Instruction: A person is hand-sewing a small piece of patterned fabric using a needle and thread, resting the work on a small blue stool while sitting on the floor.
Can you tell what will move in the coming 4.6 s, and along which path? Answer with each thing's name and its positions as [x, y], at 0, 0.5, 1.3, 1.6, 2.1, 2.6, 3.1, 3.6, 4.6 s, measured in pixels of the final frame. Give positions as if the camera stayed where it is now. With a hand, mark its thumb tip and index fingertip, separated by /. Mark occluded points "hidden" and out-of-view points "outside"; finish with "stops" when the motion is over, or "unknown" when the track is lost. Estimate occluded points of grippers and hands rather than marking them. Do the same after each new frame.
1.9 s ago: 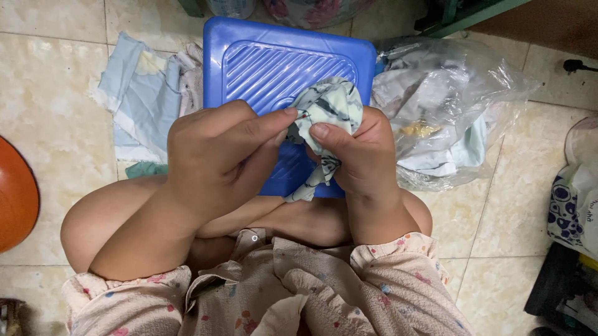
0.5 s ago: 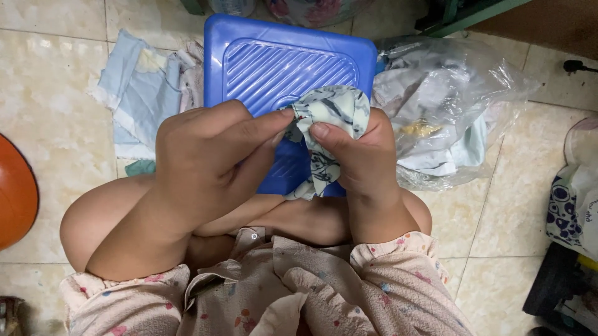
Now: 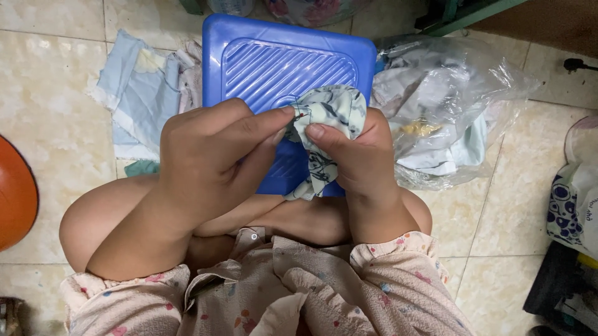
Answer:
left hand: [272, 133]/[289, 114] [272, 134]/[293, 116] [270, 138]/[288, 118] [272, 132]/[292, 118] [263, 137]/[284, 118] [269, 138]/[289, 121] [195, 63]/[195, 35] [265, 139]/[287, 121] [267, 138]/[287, 123]
right hand: [315, 132]/[318, 120] [312, 133]/[314, 127] [317, 132]/[318, 121] [315, 133]/[316, 122] [317, 132]/[315, 116] [317, 132]/[314, 120] [312, 136]/[306, 115] [317, 134]/[315, 122] [316, 135]/[316, 121]

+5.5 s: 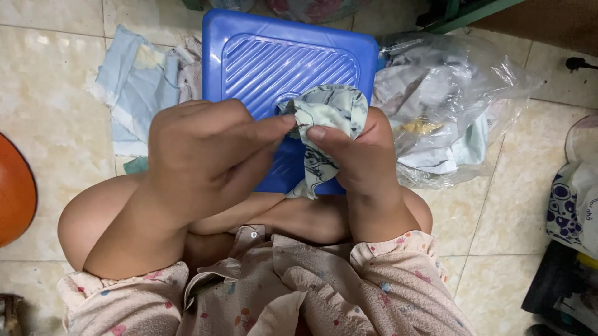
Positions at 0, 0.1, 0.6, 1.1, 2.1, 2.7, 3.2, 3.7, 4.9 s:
left hand: [267, 141]/[289, 125] [267, 139]/[289, 120] [270, 120]/[285, 106] [268, 143]/[289, 125] [269, 137]/[289, 119] [175, 41]/[169, 8] [265, 137]/[285, 119] stops
right hand: [318, 133]/[317, 119] [318, 133]/[317, 117] [309, 139]/[305, 116] [318, 132]/[315, 119] [316, 131]/[313, 118] [305, 140]/[299, 122] [314, 136]/[311, 118] [314, 134]/[310, 119] [313, 132]/[308, 122]

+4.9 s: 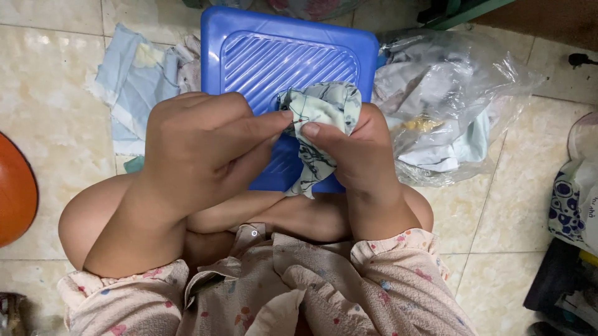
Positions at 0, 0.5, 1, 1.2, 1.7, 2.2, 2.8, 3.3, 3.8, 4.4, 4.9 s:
left hand: [268, 134]/[287, 120] [277, 109]/[289, 91] [252, 118]/[270, 101] [267, 138]/[288, 121] [267, 135]/[288, 120] [266, 134]/[288, 119] [172, 14]/outside [268, 135]/[287, 120] [268, 134]/[289, 119] [230, 93]/[247, 76] [268, 137]/[287, 123]
right hand: [314, 130]/[308, 120] [307, 134]/[302, 110] [310, 135]/[306, 111] [315, 135]/[310, 117] [311, 137]/[305, 117] [311, 137]/[306, 116] [308, 141]/[297, 118] [314, 136]/[305, 116] [310, 136]/[302, 117] [308, 138]/[301, 111] [310, 138]/[302, 117]

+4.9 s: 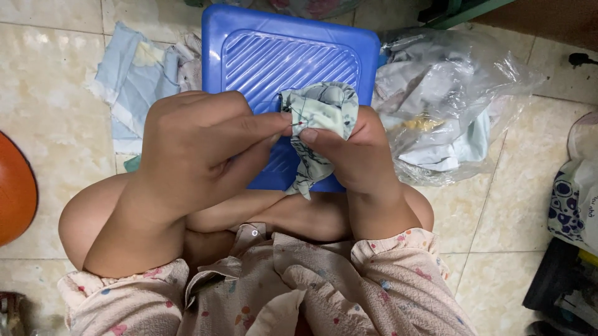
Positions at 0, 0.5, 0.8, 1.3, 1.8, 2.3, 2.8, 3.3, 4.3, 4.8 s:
left hand: [269, 137]/[288, 123] [191, 38]/[191, 5] [254, 132]/[279, 122] [266, 135]/[286, 122] [266, 136]/[288, 120] [267, 111]/[279, 92] [266, 136]/[286, 121] [269, 133]/[289, 121] [266, 133]/[284, 122] [262, 135]/[284, 121]
right hand: [310, 138]/[302, 117] [304, 142]/[295, 124] [311, 136]/[302, 110] [312, 138]/[305, 118] [311, 138]/[300, 116] [306, 141]/[295, 121] [310, 141]/[300, 117] [305, 142]/[302, 121] [308, 139]/[296, 128] [306, 140]/[297, 123]

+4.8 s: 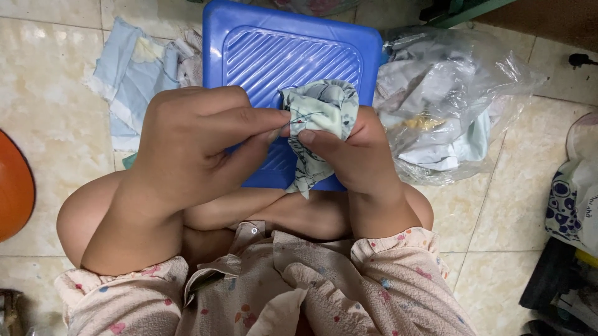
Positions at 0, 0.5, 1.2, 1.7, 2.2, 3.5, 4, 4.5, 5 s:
pale green patterned fabric piece: [319, 116] [314, 119] [322, 116] [320, 116] [319, 116] [313, 121] [306, 116] [322, 104] [329, 107]
seam ripper with cream handle: [293, 123] [294, 126] [296, 130] [293, 128] [294, 125] [194, 58] [243, 101] [223, 90] [297, 116]
left hand: [262, 134]/[284, 120] [234, 66]/[243, 47] [269, 144]/[290, 127] [269, 140]/[287, 125] [268, 137]/[287, 122] [220, 63]/[225, 45] [267, 107]/[266, 108] [249, 94]/[240, 60] [271, 131]/[290, 112]
right hand: [307, 139]/[297, 122] [302, 144]/[292, 129] [325, 127]/[313, 113] [330, 128]/[317, 109] [327, 129]/[315, 107] [310, 142]/[295, 112] [303, 137]/[303, 134] [319, 123]/[320, 94] [326, 124]/[327, 98]

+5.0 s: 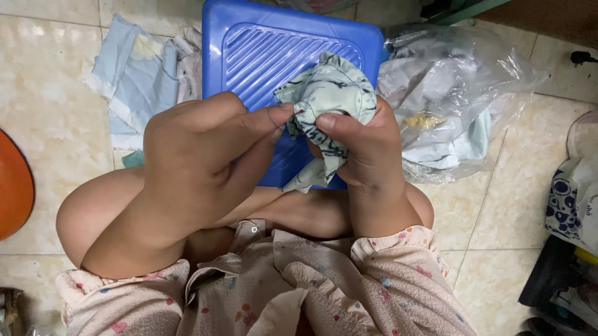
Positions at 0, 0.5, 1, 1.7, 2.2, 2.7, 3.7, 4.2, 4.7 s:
seam ripper with cream handle: [297, 113] [299, 110] [132, 62] [295, 114] [153, 62] [294, 117] [296, 116] [298, 115] hidden
left hand: [271, 128]/[290, 109] [269, 125]/[292, 108] [154, 15]/outside [265, 130]/[286, 112] [176, 22]/outside [266, 133]/[286, 117] [264, 128]/[282, 110] [271, 131]/[290, 111] [218, 49]/[229, 27]

